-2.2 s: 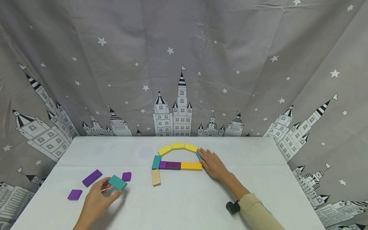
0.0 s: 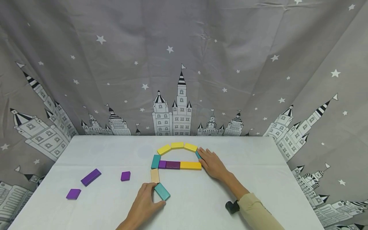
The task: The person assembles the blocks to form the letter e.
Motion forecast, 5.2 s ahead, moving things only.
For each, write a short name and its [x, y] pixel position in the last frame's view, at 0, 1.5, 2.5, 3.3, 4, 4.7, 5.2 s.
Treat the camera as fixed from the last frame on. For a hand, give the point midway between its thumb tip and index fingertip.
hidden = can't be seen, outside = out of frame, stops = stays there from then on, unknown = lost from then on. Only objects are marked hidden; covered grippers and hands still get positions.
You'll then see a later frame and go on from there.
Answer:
long purple block: [91, 178] [91, 178] [91, 178] [91, 178] [91, 177] [109, 174] [150, 181]
left hand: [154, 193] [155, 193] [154, 193] [100, 171] [82, 175] [101, 176] [140, 180]

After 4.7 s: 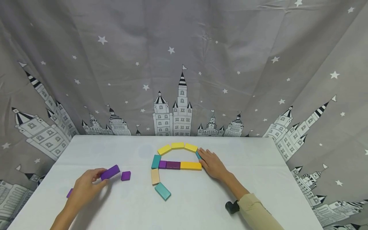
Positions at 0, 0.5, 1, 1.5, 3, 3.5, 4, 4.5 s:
long purple block: [110, 173] [151, 180] [172, 188] [178, 194] [179, 199] stops
left hand: [101, 175] [140, 180] [161, 187] [168, 192] [167, 197] [167, 198] [167, 198] [165, 193]

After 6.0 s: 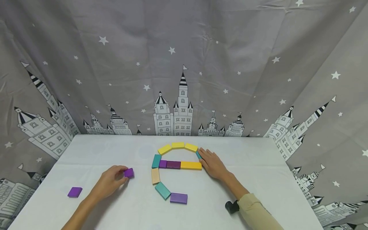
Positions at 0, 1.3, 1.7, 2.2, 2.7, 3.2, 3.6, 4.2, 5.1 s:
small purple square block: [129, 173] [183, 189] [189, 194] [191, 195] [192, 199] stops
left hand: [122, 173] [174, 189] [181, 194] [184, 196] [184, 198] [185, 199] [184, 199] [184, 200] [149, 177]

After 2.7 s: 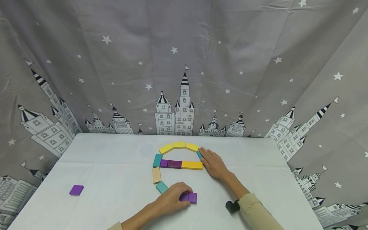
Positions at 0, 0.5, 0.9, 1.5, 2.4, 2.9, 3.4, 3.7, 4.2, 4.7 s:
small purple square block: [76, 190] [76, 190] [76, 190] [76, 190] [76, 190] [76, 190] [77, 190] [77, 190] [78, 190] [105, 181]
left hand: [185, 197] [186, 198] [185, 198] [185, 199] [150, 176] [102, 172] [73, 186] [70, 192] [70, 193] [98, 182]

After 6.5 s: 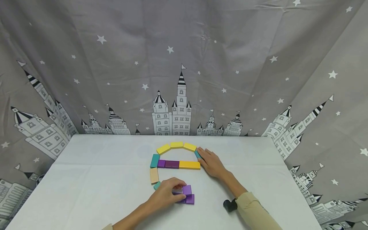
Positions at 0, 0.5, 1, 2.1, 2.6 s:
small purple square block: [187, 190] [196, 195] [199, 198] stops
left hand: [179, 190] [189, 195] [191, 198] stops

